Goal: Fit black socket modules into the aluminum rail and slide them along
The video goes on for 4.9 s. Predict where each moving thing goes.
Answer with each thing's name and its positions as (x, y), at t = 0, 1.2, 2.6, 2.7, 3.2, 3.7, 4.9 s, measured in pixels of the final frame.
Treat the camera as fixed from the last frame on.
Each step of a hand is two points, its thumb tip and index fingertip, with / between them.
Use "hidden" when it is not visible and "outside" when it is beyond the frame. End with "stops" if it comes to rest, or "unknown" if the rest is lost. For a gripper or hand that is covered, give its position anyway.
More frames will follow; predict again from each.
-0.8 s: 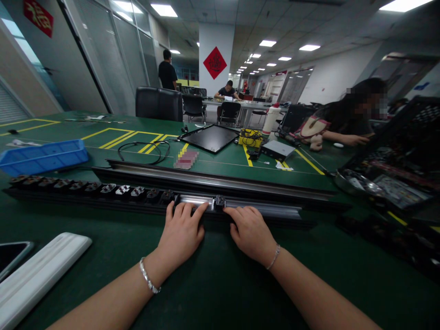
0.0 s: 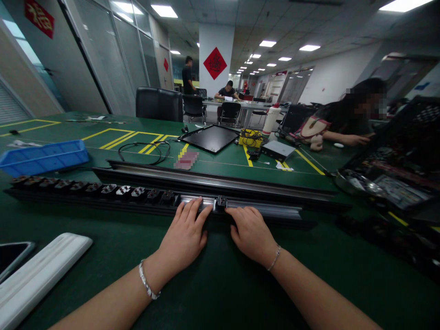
left hand: (202, 228)/(212, 207) (204, 229)/(213, 209) (206, 230)/(214, 208) (208, 231)/(213, 209) stops
right hand: (233, 225)/(225, 212) (234, 223)/(226, 214) (237, 222)/(228, 213) (237, 221)/(229, 214) (237, 221)/(230, 215) (238, 221)/(231, 215) (241, 221)/(233, 215)

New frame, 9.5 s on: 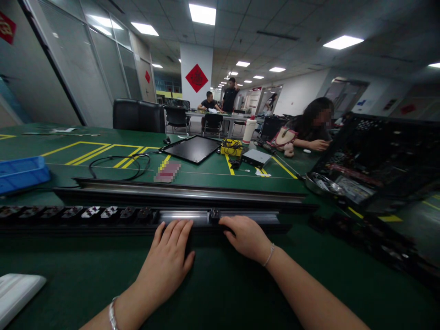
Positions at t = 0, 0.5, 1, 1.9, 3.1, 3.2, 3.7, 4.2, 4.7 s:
right hand: (227, 233)/(219, 225) (229, 232)/(220, 224) (235, 228)/(220, 224) (235, 229)/(223, 224) (237, 229)/(225, 225) (237, 229)/(225, 225) (236, 229)/(227, 226) (235, 233)/(226, 224) (236, 233)/(227, 223)

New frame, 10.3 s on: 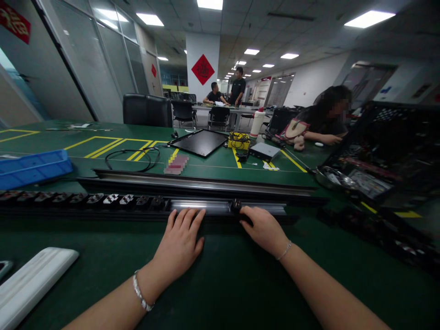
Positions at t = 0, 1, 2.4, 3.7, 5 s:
left hand: (200, 234)/(205, 211) (224, 221)/(229, 205) (224, 223)/(232, 204) (225, 225)/(234, 210) (225, 224)/(236, 209)
right hand: (244, 221)/(240, 216) (251, 224)/(243, 205) (252, 224)/(241, 212) stops

